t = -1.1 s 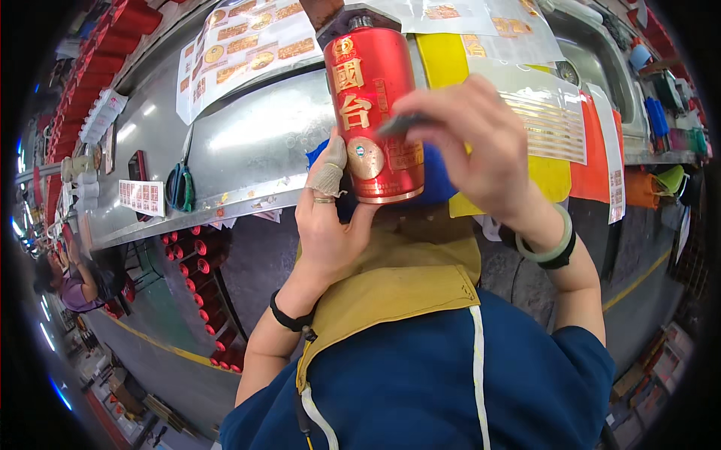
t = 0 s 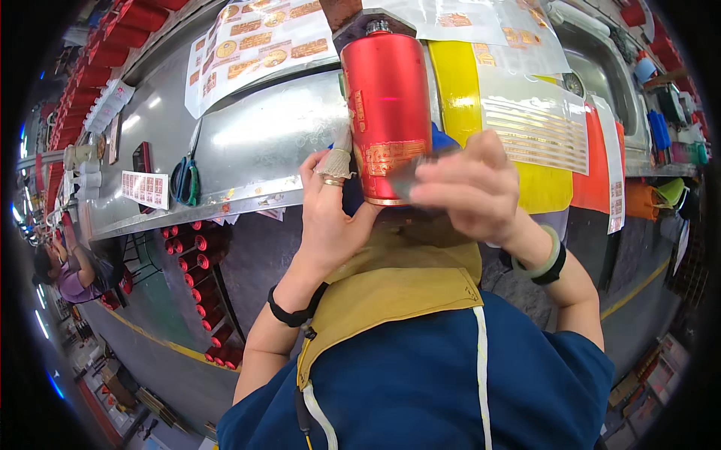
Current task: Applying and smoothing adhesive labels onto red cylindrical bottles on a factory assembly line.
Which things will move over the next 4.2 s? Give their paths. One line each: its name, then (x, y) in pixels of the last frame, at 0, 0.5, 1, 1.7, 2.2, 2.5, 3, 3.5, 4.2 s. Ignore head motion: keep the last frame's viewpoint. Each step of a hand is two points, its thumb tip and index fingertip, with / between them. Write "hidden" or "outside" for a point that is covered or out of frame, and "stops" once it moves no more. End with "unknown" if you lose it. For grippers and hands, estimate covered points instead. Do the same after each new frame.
dark flat scraper tool: (406, 178) (402, 236) (388, 165) (398, 255) (512, 154) (497, 155) (447, 177) (458, 144) (398, 208)
left hand: (378, 194)/(355, 145) (399, 191)/(344, 125) (386, 188)/(362, 149) (383, 188)/(348, 130) (370, 198)/(379, 193) (397, 195)/(422, 186) (382, 197)/(369, 168) (398, 186)/(419, 165) (407, 186)/(356, 125)
right hand: (438, 174)/(419, 174) (440, 218)/(420, 211) (427, 199)/(409, 182) (436, 236)/(415, 230) (489, 163)/(503, 147) (484, 163)/(504, 143) (450, 177)/(456, 143) (468, 146)/(473, 123) (426, 195)/(417, 182)

